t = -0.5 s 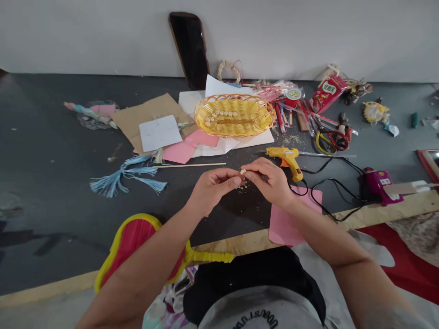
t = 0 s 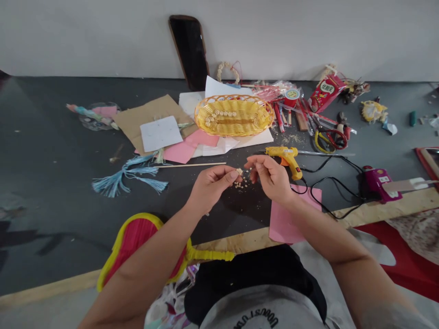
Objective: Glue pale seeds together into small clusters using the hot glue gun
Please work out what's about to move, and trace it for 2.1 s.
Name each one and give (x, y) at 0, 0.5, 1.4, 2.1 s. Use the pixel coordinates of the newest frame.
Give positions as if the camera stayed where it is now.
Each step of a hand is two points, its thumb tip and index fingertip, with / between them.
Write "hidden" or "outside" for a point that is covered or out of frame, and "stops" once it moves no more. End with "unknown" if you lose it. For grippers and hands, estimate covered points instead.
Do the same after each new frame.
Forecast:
small pale seed cluster: (239, 171) (242, 173) (241, 173) (262, 136)
left hand: (239, 172)/(241, 177) (239, 173)/(238, 179) (242, 178)/(238, 180) (218, 159)/(220, 172)
right hand: (256, 162)/(247, 161) (243, 177)/(238, 172) (243, 177)/(238, 170) (260, 141)/(257, 136)

